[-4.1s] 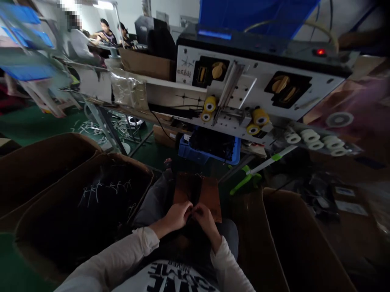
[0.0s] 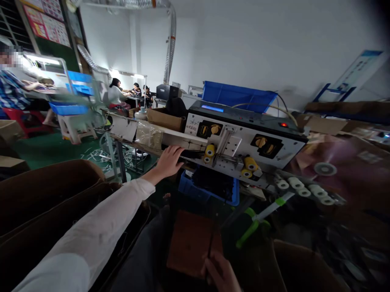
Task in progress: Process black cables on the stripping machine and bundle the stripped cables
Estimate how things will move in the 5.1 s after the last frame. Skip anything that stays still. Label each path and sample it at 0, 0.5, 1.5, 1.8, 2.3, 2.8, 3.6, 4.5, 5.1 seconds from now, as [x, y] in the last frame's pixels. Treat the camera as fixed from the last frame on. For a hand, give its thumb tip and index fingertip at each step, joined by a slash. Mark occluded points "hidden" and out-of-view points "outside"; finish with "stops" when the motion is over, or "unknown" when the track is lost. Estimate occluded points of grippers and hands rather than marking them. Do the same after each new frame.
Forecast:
bundle of black cables with stripped pink tips: [188, 153] [179, 153] [181, 238] [174, 236] [175, 240] [166, 232] [187, 183] [219, 163] [190, 175]
single black cable: [210, 247] [207, 251] [190, 257] [184, 260] [191, 248] [189, 225] hidden hidden hidden
left hand: [182, 162]/[184, 150] [183, 158]/[183, 151] [184, 245]/[188, 260] [178, 233]/[187, 243] [183, 239]/[180, 256] [179, 235]/[183, 237] [199, 181]/[197, 192] [229, 139]/[229, 149] [201, 163]/[199, 168]
right hand: [206, 258]/[201, 260] [202, 264]/[197, 268] [196, 274]/[197, 281] [178, 252]/[176, 264] [196, 220]/[191, 222] [199, 218]/[198, 221] unknown

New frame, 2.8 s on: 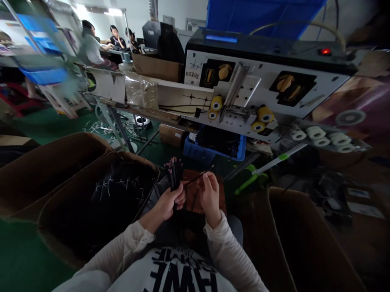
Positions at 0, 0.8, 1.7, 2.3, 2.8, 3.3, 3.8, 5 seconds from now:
bundle of black cables with stripped pink tips: [174, 187] [190, 143] [225, 119] [193, 136] [153, 155] [181, 217] [195, 193] [185, 202]
left hand: [185, 188]/[189, 189] [203, 136]/[201, 148] [245, 70]/[244, 86] [205, 115]/[203, 121] [130, 124]/[135, 129] unknown

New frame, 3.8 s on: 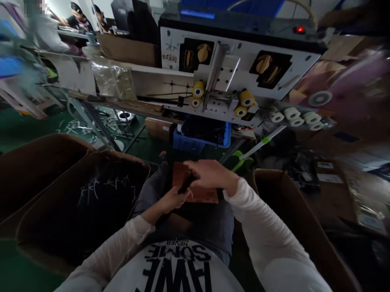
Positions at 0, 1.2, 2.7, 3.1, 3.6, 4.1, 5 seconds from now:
bundle of black cables with stripped pink tips: [186, 185] [177, 194] [179, 195] [178, 195] [179, 195] [164, 187] [143, 184]
left hand: [191, 191]/[191, 198] [180, 199]/[191, 206] [179, 191]/[183, 213] [179, 192]/[183, 213] [183, 194]/[185, 213] [171, 186]/[179, 186] [148, 176]/[157, 171]
right hand: [192, 186]/[187, 171] [180, 187]/[171, 180] [183, 185]/[183, 187] [183, 186]/[183, 188] [185, 186]/[184, 188] [181, 143]/[179, 135] [178, 93]/[176, 98]

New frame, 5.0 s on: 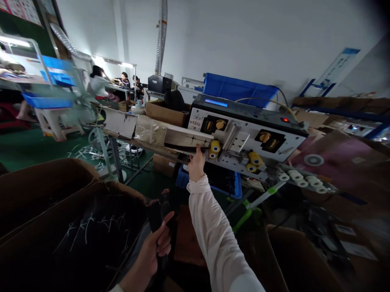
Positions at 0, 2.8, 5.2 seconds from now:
bundle of black cables with stripped pink tips: [158, 231] [165, 267] [171, 230]
small bunch of black cables: [186, 148] [198, 220] hidden
left hand: [166, 222]/[172, 216] [179, 270]/[183, 278] [180, 236]/[189, 239]
right hand: [199, 145]/[196, 148] [209, 195]/[205, 197] [180, 218]/[177, 194]

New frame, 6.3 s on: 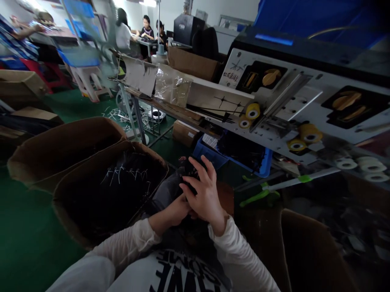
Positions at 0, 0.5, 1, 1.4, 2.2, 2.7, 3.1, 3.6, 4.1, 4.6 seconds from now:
bundle of black cables with stripped pink tips: [188, 185] [186, 189] [183, 187] [173, 185] [163, 178] [187, 187] [191, 189] [212, 163] [253, 133] [267, 138]
small bunch of black cables: [208, 113] [208, 113] [208, 113] [210, 114] [187, 158] [201, 189] hidden hidden hidden hidden
left hand: [203, 202]/[198, 205] [193, 189]/[195, 198] [192, 194]/[195, 195] [182, 187]/[185, 190] [175, 179]/[178, 184] [199, 190]/[202, 195] [200, 194]/[204, 196] [231, 164]/[229, 166] [305, 84]/[313, 92] [339, 92]/[349, 99]
right hand: [185, 184]/[181, 180] [201, 182]/[201, 185] [205, 160]/[205, 153] [221, 120]/[222, 121] [204, 165]/[197, 165] [201, 176]/[196, 176] [200, 178]/[200, 158] [222, 182]/[220, 155] [199, 175]/[204, 167] [211, 188]/[208, 190]

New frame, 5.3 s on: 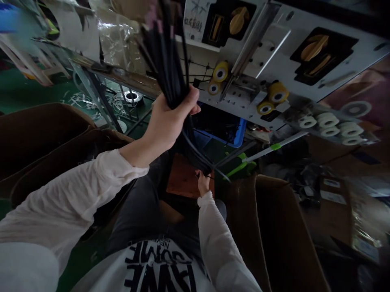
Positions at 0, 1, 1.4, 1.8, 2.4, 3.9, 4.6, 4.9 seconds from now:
bundle of black cables with stripped pink tips: [182, 118] [163, 205] [180, 193] [172, 179] [167, 179] [141, 172] [162, 180] [162, 178]
small bunch of black cables: hidden [172, 79] [172, 79] [172, 79] [172, 79] [156, 190] hidden hidden
left hand: [196, 92]/[196, 95] [122, 186]/[125, 181] [191, 192]/[191, 189] [179, 190]/[180, 195] [175, 191]/[176, 195] [153, 173]/[155, 181] [173, 185]/[177, 186] [171, 184]/[176, 185]
right hand: [200, 168]/[199, 171] [194, 192]/[196, 197] [190, 184]/[187, 182] [181, 178]/[182, 149] [174, 174]/[175, 149] [155, 179]/[148, 182] [174, 167]/[173, 151] [172, 168]/[171, 153]

